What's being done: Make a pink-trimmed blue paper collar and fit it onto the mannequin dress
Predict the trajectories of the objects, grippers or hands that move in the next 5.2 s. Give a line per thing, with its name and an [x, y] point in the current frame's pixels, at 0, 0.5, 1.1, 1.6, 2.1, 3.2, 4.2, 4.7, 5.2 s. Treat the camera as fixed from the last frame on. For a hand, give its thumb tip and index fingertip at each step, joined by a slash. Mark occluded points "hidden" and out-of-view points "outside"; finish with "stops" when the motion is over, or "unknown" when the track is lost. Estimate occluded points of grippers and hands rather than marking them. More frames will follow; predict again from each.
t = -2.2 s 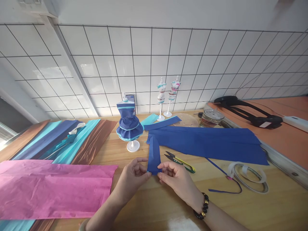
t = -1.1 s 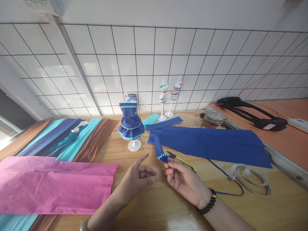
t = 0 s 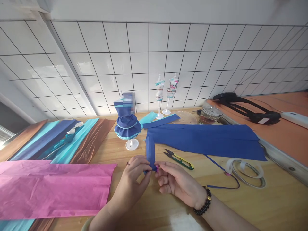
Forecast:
wide blue paper strip: [151, 151] [149, 149] [149, 151] [150, 151] [150, 151] [150, 153] [146, 158] stops
small pleated blue collar with pink trim: [154, 168] [151, 166] [153, 172] [154, 172] [153, 170] [152, 171] [148, 174] [149, 177] [154, 177]
left hand: [149, 170]/[153, 172] [145, 167]/[149, 169] [148, 173]/[154, 174] [149, 172]/[156, 172] [148, 172]/[153, 175] [148, 171]/[151, 172] [146, 160]/[157, 179] [151, 169]/[155, 176] [153, 180]/[154, 177]
right hand: [160, 164]/[156, 166] [158, 171]/[156, 158] [161, 173]/[154, 174] [161, 173]/[155, 175] [160, 174]/[154, 174] [160, 172]/[155, 173] [160, 173]/[155, 177] [160, 174]/[154, 179] [162, 171]/[157, 156]

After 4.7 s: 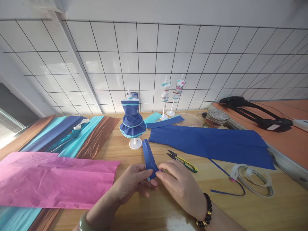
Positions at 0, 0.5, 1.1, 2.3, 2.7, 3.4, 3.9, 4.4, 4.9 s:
wide blue paper strip: [149, 158] [150, 159] [164, 163] [158, 167] [162, 165] [170, 159] [172, 160] [172, 159] [168, 161]
small pleated blue collar with pink trim: [152, 176] [157, 176] [162, 191] [156, 192] [153, 180] [153, 168] [153, 169] [154, 173] [153, 175]
left hand: [154, 169]/[158, 176] [156, 179]/[158, 177] [161, 194]/[162, 187] [154, 187]/[154, 176] [151, 171]/[152, 166] [156, 170]/[155, 176] [158, 170]/[156, 175] [154, 165]/[153, 167] [152, 165]/[152, 167]
right hand: [163, 174]/[158, 179] [166, 172]/[161, 156] [164, 169]/[160, 159] [156, 188]/[155, 179] [158, 182]/[156, 175] [156, 172]/[160, 170] [156, 172]/[161, 173] [158, 173]/[160, 172] [156, 174]/[158, 172]

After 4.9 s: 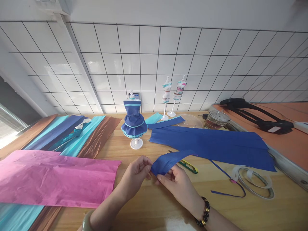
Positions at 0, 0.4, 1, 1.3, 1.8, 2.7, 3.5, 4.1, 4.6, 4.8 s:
wide blue paper strip: [169, 161] [167, 163] [171, 160] [172, 160] [171, 161] [173, 160] [153, 149] [158, 154] [159, 156] [159, 156]
small pleated blue collar with pink trim: [154, 175] [154, 174] [156, 167] [154, 168] [153, 168] [151, 169] [139, 157] [143, 161] [146, 163] [145, 163]
yellow and green thread snips: [186, 164] [186, 164] [186, 164] [186, 164] [186, 164] hidden [165, 172] [158, 173] [162, 181] [161, 182]
left hand: [153, 165]/[153, 167] [153, 163]/[150, 163] [156, 164]/[156, 166] [157, 168]/[156, 174] [153, 166]/[155, 171] [154, 166]/[152, 170] [140, 156]/[140, 157] [144, 158]/[144, 161] [147, 160]/[148, 163] [147, 160]/[149, 164]
right hand: [157, 174]/[159, 172] [157, 174]/[159, 172] [159, 170]/[161, 168] [159, 172]/[161, 172] [159, 174]/[159, 171] [177, 153]/[172, 144] [170, 168]/[163, 168] [160, 174]/[155, 178] [158, 171]/[164, 185] [158, 171]/[163, 186]

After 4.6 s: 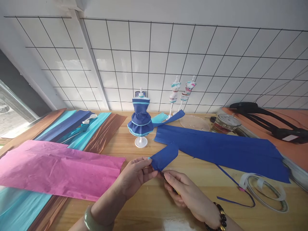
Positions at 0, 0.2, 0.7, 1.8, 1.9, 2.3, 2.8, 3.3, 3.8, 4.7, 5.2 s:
wide blue paper strip: [165, 156] [165, 156] [166, 157] [166, 156] [166, 156] [166, 156] [166, 156] [166, 156] [167, 157] [172, 160] [170, 159]
small pleated blue collar with pink trim: [151, 162] [151, 162] [152, 163] [152, 163] [152, 163] [152, 163] [152, 162] [153, 163] [155, 165] [156, 167] [157, 167]
yellow and green thread snips: [168, 182] [168, 183] [167, 182] [165, 177] [165, 177] [165, 177] [165, 176] [166, 177] [167, 179] [165, 177] [165, 176]
left hand: [153, 159]/[154, 162] [153, 159]/[155, 163] [152, 160]/[154, 163] [153, 160]/[153, 162] [154, 160]/[153, 162] [154, 160]/[153, 163] [154, 160]/[153, 162] [154, 160]/[154, 161] [155, 162]/[154, 163] [157, 164]/[155, 165] [157, 164]/[155, 165]
right hand: [164, 171]/[169, 186] [164, 172]/[168, 186] [163, 171]/[168, 186] [164, 170]/[170, 186] [164, 170]/[170, 185] [163, 170]/[169, 185] [164, 170]/[169, 186] [164, 169]/[169, 186] [164, 169]/[166, 179] stops

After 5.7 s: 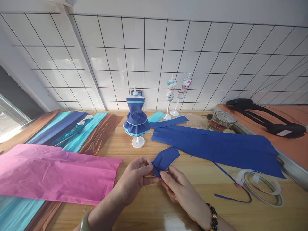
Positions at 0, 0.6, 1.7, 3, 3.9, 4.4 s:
small pleated blue collar with pink trim: [154, 168] [154, 170] [151, 167] [162, 165] [166, 183] [158, 172]
yellow and green thread snips: [161, 176] [161, 176] [168, 172] hidden [175, 174] [175, 174]
left hand: [155, 164]/[152, 166] [155, 166]/[153, 168] [150, 160]/[147, 159] [164, 173]/[162, 172] [155, 181]/[168, 181] [152, 171]/[157, 172]
right hand: [160, 169]/[165, 180] [161, 169]/[164, 179] [167, 173]/[163, 173] [164, 169]/[163, 179] [166, 181]/[168, 188] [167, 169]/[163, 164]

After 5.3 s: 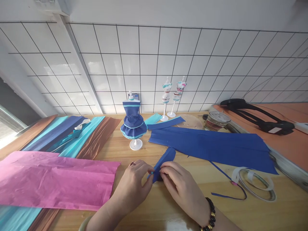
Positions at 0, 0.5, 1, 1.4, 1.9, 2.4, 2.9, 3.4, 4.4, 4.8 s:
small pleated blue collar with pink trim: [154, 173] [158, 174] [158, 175] [156, 172] [156, 169] [156, 170] [158, 173] [152, 168] [123, 143] [118, 141]
white double-sided tape roll: [255, 184] [255, 184] [255, 184] [255, 184] [255, 184] [254, 182] [269, 178] [198, 173] [204, 171] [200, 174]
thin blue paper strip: [237, 184] [237, 184] [237, 184] [237, 184] [237, 184] [237, 184] [251, 179] [185, 178] [144, 158] [125, 150]
left hand: [149, 175]/[155, 174] [160, 186]/[162, 174] [154, 174]/[158, 178] [152, 173]/[156, 177] [149, 169]/[152, 169] [151, 172]/[154, 170] [154, 175]/[156, 174] [150, 173]/[153, 174] [122, 147]/[125, 148] [117, 146]/[117, 146]
right hand: [165, 174]/[158, 175] [164, 177]/[157, 178] [163, 176]/[157, 178] [162, 175]/[157, 175] [170, 166]/[165, 160] [258, 186]/[255, 195] [282, 206]/[271, 198] [210, 201]/[201, 197] [209, 194]/[205, 190] [204, 197]/[199, 192]

